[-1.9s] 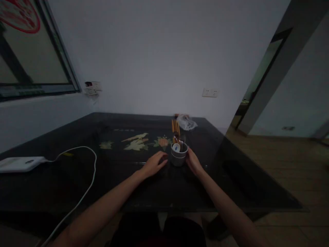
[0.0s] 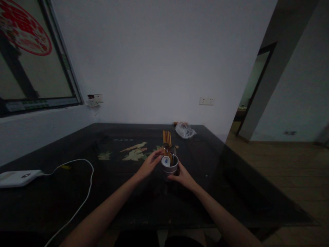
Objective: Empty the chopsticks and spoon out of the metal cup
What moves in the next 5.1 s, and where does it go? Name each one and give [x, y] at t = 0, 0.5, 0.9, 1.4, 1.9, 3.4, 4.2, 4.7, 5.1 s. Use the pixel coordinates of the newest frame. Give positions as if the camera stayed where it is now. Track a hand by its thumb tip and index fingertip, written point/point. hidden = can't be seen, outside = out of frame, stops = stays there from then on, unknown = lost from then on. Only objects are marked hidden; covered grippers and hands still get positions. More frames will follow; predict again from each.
bunch of wooden chopsticks: [168, 145] [168, 145] [168, 145] [166, 144] [163, 140] [126, 152] [128, 156] [128, 162] [126, 164]
left hand: [162, 156]/[164, 151] [172, 152]/[172, 153] [171, 150]/[171, 152] [170, 147]/[170, 149] [165, 141]/[167, 143] [128, 155]/[128, 151] [133, 157]/[130, 152] [129, 156]/[128, 154] [125, 153]/[126, 153]

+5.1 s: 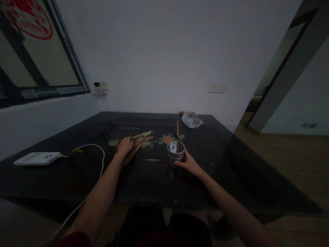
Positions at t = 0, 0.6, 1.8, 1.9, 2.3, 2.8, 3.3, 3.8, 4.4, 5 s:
wooden chopstick and metal spoon: [178, 137] [178, 137] [175, 132] [170, 125] [137, 120] [126, 141] [127, 143] [126, 144] [126, 145] [125, 147]
left hand: [132, 140]/[133, 140] [170, 141]/[172, 138] [179, 131]/[181, 132] [173, 122]/[176, 123] [141, 116]/[143, 118] [128, 144]/[128, 143] [132, 144]/[128, 142] [131, 145]/[128, 141] [150, 134]/[152, 132] [174, 142]/[175, 140]

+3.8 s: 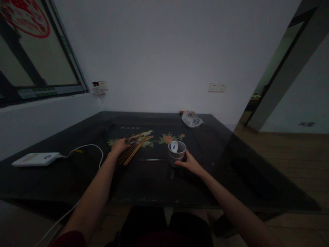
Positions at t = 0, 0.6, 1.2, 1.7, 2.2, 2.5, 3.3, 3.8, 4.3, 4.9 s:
white ceramic spoon: [174, 146] [174, 146] [174, 147] [175, 148] [174, 149] [174, 148] [142, 143] [143, 147] [142, 148] [139, 149]
left hand: [131, 145]/[128, 141] [151, 133]/[152, 131] [175, 141]/[176, 140] [175, 144]/[175, 141] [175, 147]/[175, 145] [176, 142]/[175, 141] [136, 139]/[137, 139] [138, 144]/[138, 144] [137, 151]/[137, 148] [135, 151]/[137, 148]

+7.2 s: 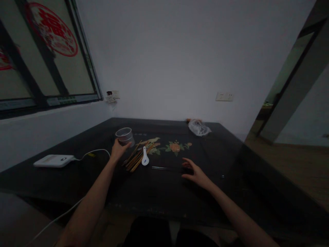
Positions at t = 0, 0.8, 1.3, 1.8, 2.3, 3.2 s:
left hand: [131, 143]/[123, 139] [131, 149]/[123, 144] [131, 148]/[119, 139] [124, 139]/[113, 133] [172, 167]/[171, 169] [175, 174]/[172, 176]
right hand: [183, 176]/[183, 159] [183, 174]/[181, 166] [184, 174]/[181, 166] [184, 173]/[181, 166] [185, 170]/[183, 163] [184, 170]/[184, 172]

